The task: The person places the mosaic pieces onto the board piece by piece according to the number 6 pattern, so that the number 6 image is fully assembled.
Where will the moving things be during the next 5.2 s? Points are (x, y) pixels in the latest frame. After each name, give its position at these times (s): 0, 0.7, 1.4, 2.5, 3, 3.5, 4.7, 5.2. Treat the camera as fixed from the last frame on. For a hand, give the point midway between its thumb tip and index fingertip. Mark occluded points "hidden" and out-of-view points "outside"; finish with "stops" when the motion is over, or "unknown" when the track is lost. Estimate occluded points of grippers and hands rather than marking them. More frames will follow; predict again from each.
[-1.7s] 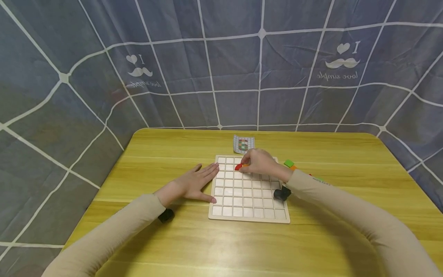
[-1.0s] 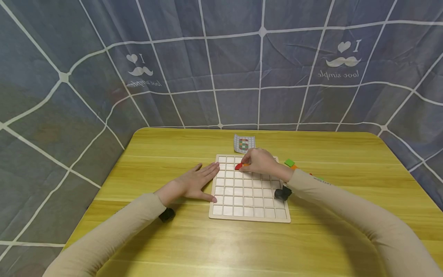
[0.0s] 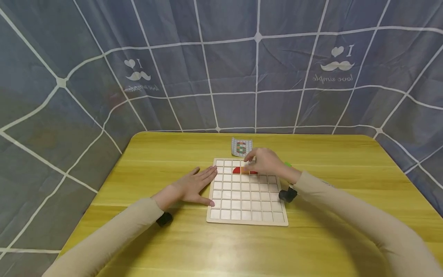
right hand: (242, 167) (270, 156) (284, 165) stops

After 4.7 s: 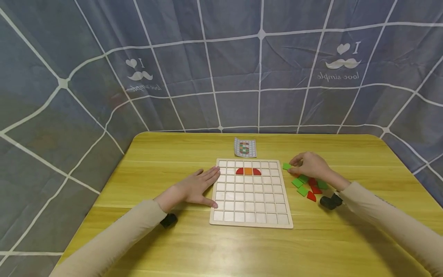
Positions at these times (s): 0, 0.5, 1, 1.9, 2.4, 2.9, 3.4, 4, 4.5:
green square tile: (287, 166) (286, 166) (285, 166) (271, 170) (260, 171) (250, 174) (246, 176) (239, 177) (239, 177)
right hand: (288, 169) (288, 168) (286, 168) (272, 173) (260, 174) (251, 176) (247, 177) (240, 179) (240, 179)

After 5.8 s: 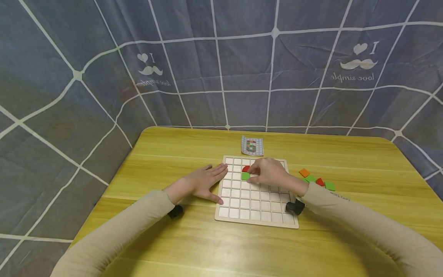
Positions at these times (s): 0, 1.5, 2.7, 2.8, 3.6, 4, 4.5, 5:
right hand: (246, 179) (263, 174) (304, 170) (307, 170) (307, 174) (306, 176) (303, 173) (300, 173)

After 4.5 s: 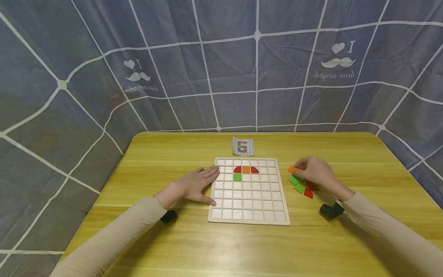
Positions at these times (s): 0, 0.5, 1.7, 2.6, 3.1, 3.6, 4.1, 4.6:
orange square tile: (292, 169) (290, 169) (290, 169) (277, 167) (268, 172) (259, 176) (249, 180) (244, 183)
right hand: (292, 170) (289, 171) (290, 170) (277, 169) (268, 174) (259, 177) (248, 182) (243, 185)

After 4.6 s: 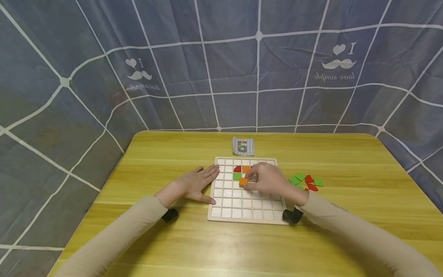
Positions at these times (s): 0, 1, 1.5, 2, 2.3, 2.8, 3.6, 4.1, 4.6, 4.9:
right hand: (243, 184) (237, 186) (237, 187) (237, 186) (237, 186) (237, 187) (248, 181) (264, 177) (284, 172) (295, 171)

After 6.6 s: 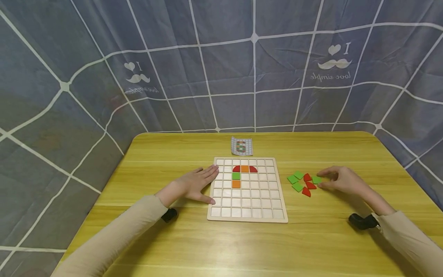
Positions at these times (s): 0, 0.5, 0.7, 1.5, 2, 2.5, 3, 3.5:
green square tile: (316, 180) (316, 180) (316, 180) (316, 179) (309, 176) (294, 175) (279, 175) (265, 180)
right hand: (316, 181) (317, 182) (317, 181) (317, 181) (310, 178) (295, 177) (279, 177) (265, 182)

